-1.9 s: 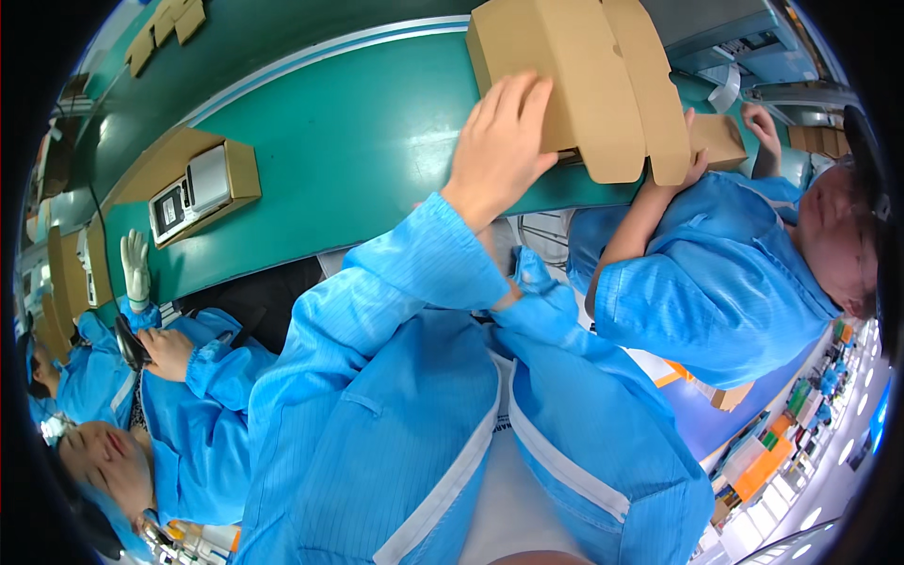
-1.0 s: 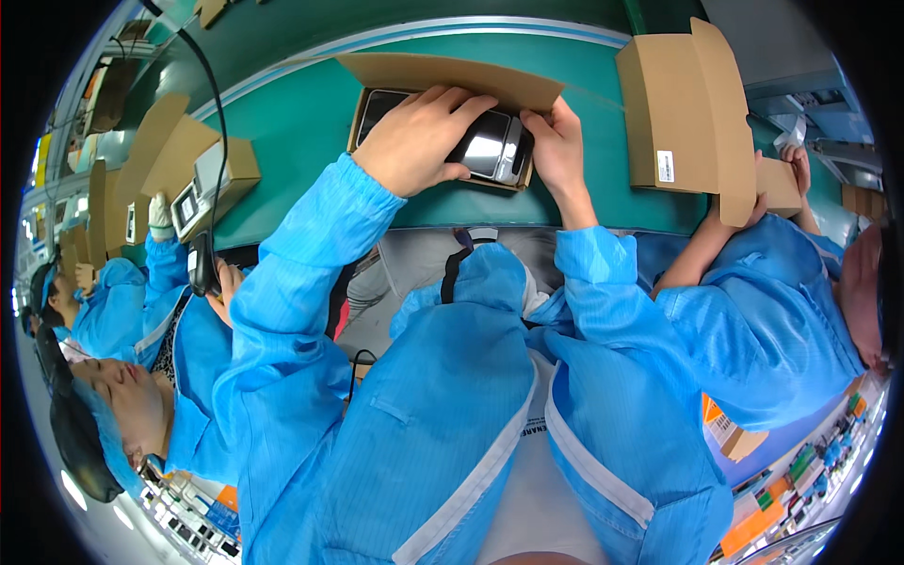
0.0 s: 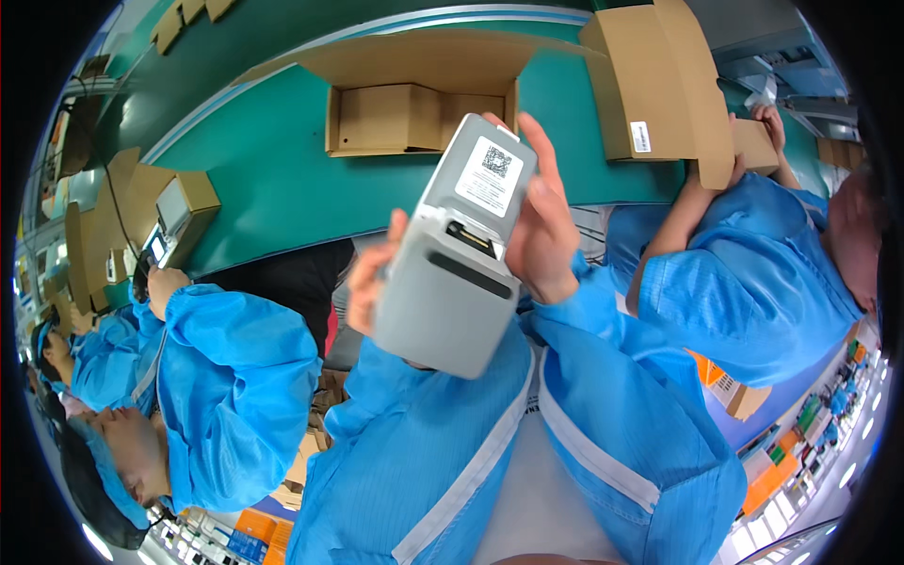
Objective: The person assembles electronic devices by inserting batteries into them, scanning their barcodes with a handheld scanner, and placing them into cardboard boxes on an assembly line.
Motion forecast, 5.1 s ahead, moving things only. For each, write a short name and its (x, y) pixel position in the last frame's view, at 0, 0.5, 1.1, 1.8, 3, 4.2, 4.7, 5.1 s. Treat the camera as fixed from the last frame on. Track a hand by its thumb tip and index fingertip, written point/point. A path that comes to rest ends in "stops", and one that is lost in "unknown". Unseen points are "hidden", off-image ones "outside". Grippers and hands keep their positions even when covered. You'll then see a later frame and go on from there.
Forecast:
grey handheld payment terminal: (455, 247) (494, 271) (484, 271) (485, 272) (487, 273) (502, 268) (475, 236) (424, 96)
grey battery cover with QR label: (484, 172) (487, 228) (480, 235) (460, 108) (468, 122) (468, 122) (468, 122) hidden
flat black battery: hidden hidden hidden (482, 234) (487, 234) (493, 116) (493, 116) hidden
left hand: (424, 272)/(406, 257) (476, 233)/(460, 174) (466, 223)/(458, 189) (449, 110)/(422, 106) (477, 218)/(474, 201) (496, 194)/(511, 168) (479, 320)/(523, 312) (466, 136)/(512, 62)
right hand: (532, 179)/(523, 127) (504, 201)/(500, 174) (493, 208)/(483, 187) (507, 206)/(485, 184) (503, 211)/(483, 186) (512, 196)/(492, 176) (485, 169)/(463, 166) (530, 109)/(534, 88)

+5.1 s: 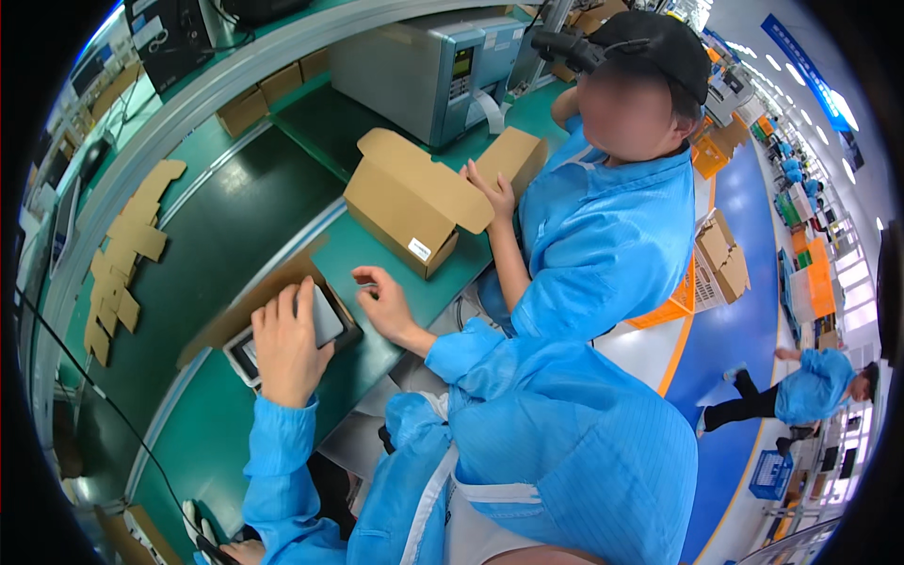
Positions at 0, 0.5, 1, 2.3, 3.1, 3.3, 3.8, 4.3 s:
brown cardboard box: (275, 328) (278, 337) (176, 479) stops
brown cardboard box: (412, 202) (412, 202) (412, 202) (310, 330) (306, 285) (309, 332) stops
grey handheld payment terminal: (285, 336) (294, 339) (171, 483) stops
grey handheld payment terminal: hidden hidden hidden (322, 330) (311, 296) (280, 387) (376, 374) (403, 404)
grey battery cover with QR label: hidden hidden hidden hidden hidden hidden (341, 353) (368, 391)
left hand: (326, 344)/(309, 279) (324, 339)/(298, 307) (409, 280)/(362, 241) (342, 340)/(309, 302) (321, 340)/(274, 281) (322, 381)/(233, 376) (382, 433)/(341, 420) (381, 387)/(351, 366)
right hand: (362, 290)/(354, 273) (332, 294)/(318, 284) (383, 338)/(374, 324) (363, 286)/(350, 270) (384, 272)/(371, 258) (372, 319)/(358, 284) (350, 327)/(330, 310) (372, 376)/(357, 369)

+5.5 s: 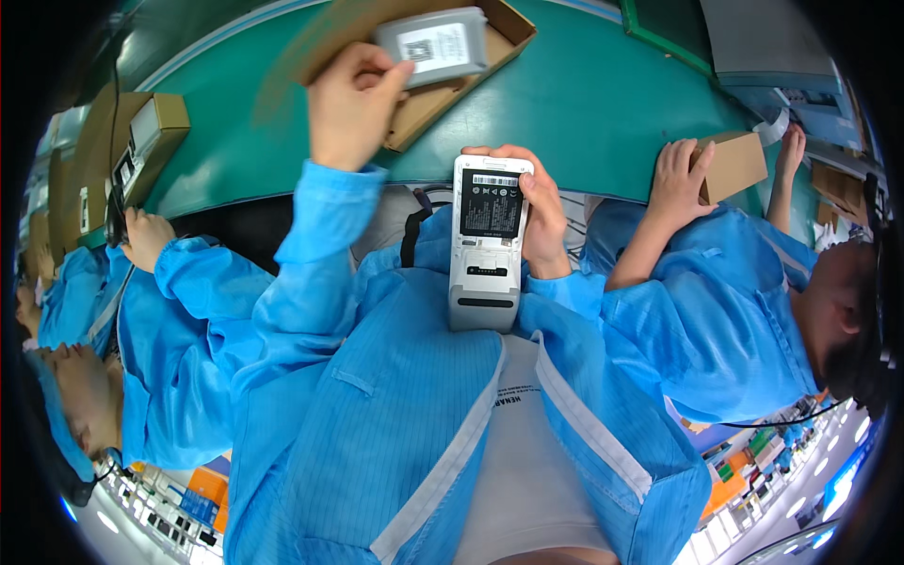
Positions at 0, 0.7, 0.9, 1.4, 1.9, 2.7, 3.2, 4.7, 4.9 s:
brown cardboard box: (424, 68) (390, 63) (378, 66) (350, 67) (350, 67) (350, 67) (350, 67) (350, 67) (336, 69)
grey handheld payment terminal: (489, 243) (490, 250) (475, 249) (465, 268) (411, 262) (450, 269) (464, 261) (345, 71) (289, 74)
grey battery cover with QR label: (434, 47) (437, 56) (420, 63) (420, 63) (420, 63) (420, 63) (420, 63) hidden hidden
flat black battery: (492, 203) (489, 207) (473, 206) (482, 213) (413, 223) (443, 243) (408, 60) hidden hidden
left hand: (409, 65)/(392, 64) (455, 94)/(431, 73) (417, 109)/(408, 89) (468, 219)/(456, 190) (401, 215)/(385, 189) (431, 244)/(422, 220) (384, 51)/(360, 42) (410, 77)/(421, 37) (381, 124)/(384, 101)
right hand: (525, 173)/(491, 153) (506, 186)/(486, 155) (490, 186)/(469, 152) (493, 179)/(466, 150) (417, 188)/(392, 165) (469, 190)/(429, 171) (472, 188)/(444, 165) (474, 107)/(480, 66) (444, 107)/(464, 57)

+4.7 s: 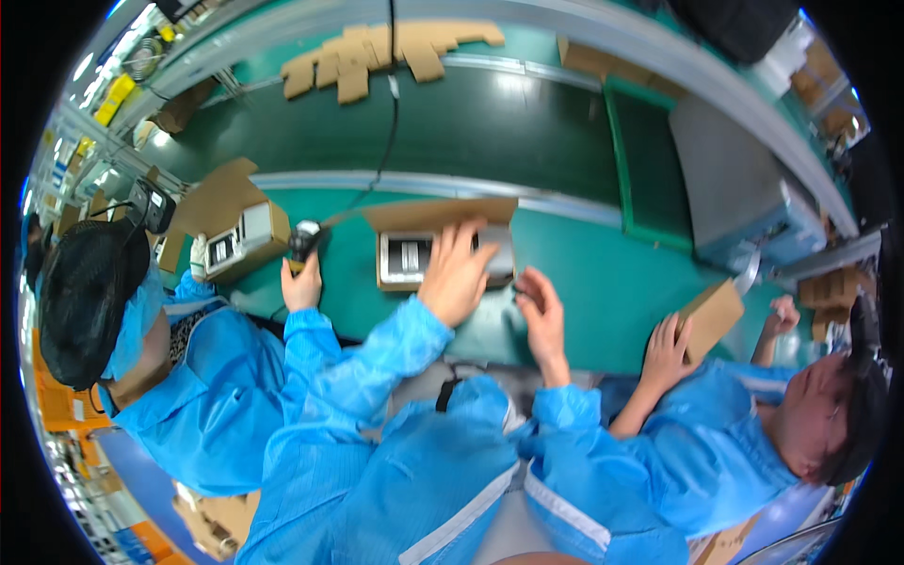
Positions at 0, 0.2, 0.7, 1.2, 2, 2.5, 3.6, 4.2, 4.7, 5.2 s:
brown cardboard box: (444, 251) (437, 255) (414, 231) (414, 231) (415, 232) (449, 223) (449, 199) (433, 189) (401, 181) (392, 179)
grey handheld payment terminal: (444, 258) (410, 248) (410, 248) (410, 248) (403, 246) (439, 234) (438, 203) (426, 192) (397, 184) (390, 182)
left hand: (482, 273)/(493, 248) (460, 301)/(465, 287) (440, 300)/(444, 295) (449, 303)/(450, 301) (444, 311)/(446, 309) (406, 279)/(379, 247) (384, 243)/(382, 237) stops
right hand: (518, 300)/(525, 270) (498, 297)/(516, 262) (481, 288)/(483, 256) (477, 285)/(500, 236) (465, 272)/(474, 217) (508, 266)/(508, 203) (494, 242)/(520, 195) (474, 232)/(503, 198) (460, 231)/(463, 194) (460, 235)/(454, 217)

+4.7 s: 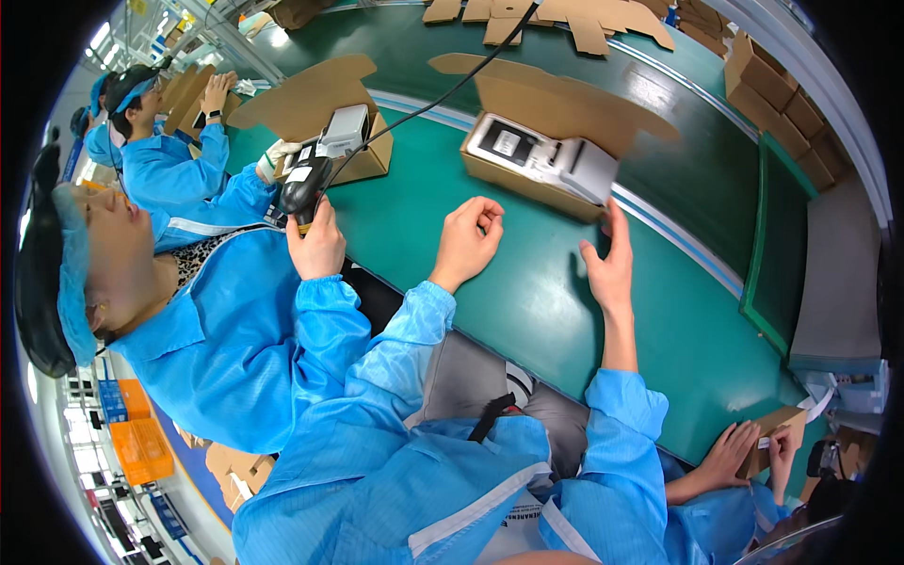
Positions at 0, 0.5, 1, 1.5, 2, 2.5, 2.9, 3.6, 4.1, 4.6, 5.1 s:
brown cardboard box: (777, 438) (777, 438) (777, 438) (777, 438) (777, 438) (777, 438) (777, 438) (777, 438) (711, 353) (720, 359) (733, 356)
left hand: (499, 220)/(499, 216) (493, 217)/(492, 213) (491, 216)/(490, 212) (488, 216)/(487, 212) (486, 216)/(486, 214) (496, 216)/(495, 212) (495, 220)/(494, 216) (483, 210)/(484, 207) (651, 418)/(707, 408) (673, 391)/(704, 388) (691, 357)/(701, 347)
right hand: (588, 242)/(607, 200) (587, 245)/(586, 221) (588, 243)/(586, 222) (587, 243)/(584, 222) (582, 242)/(578, 223) (589, 243)/(586, 225) (588, 246)/(586, 228) (589, 263)/(583, 249) (540, 360)/(552, 334) (552, 363)/(564, 335) (559, 357)/(565, 344)

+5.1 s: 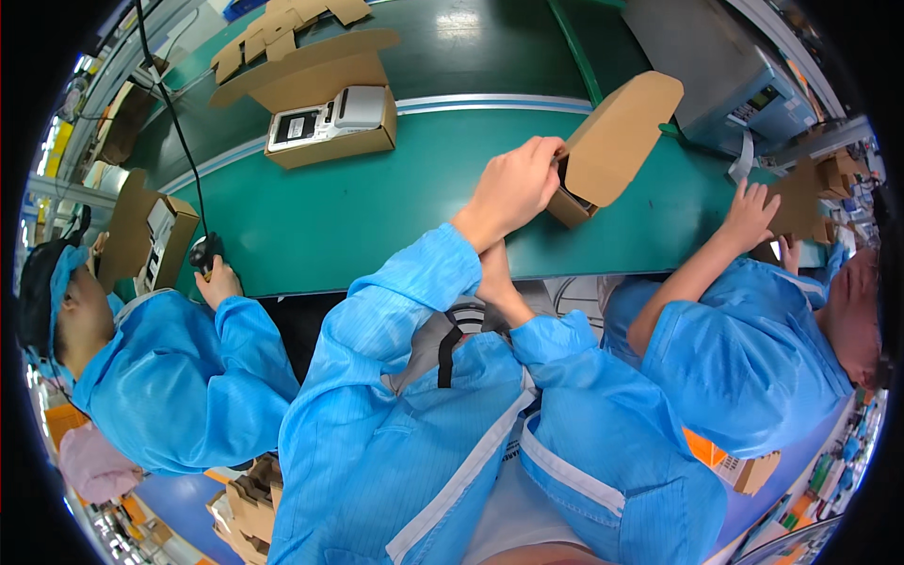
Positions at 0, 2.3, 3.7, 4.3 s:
brown cardboard box: (607, 153) (491, 177) stops
grey handheld payment terminal: hidden (455, 320) (493, 362) (491, 363)
grey battery cover with QR label: hidden (463, 260) (488, 330) (457, 226)
left hand: (553, 167)/(554, 153) (422, 363)/(389, 354) (470, 337)/(460, 302) (422, 229)/(402, 218)
right hand: (443, 247)/(444, 237) (473, 250)/(467, 210) (504, 309)/(478, 287) (503, 298)/(474, 290)

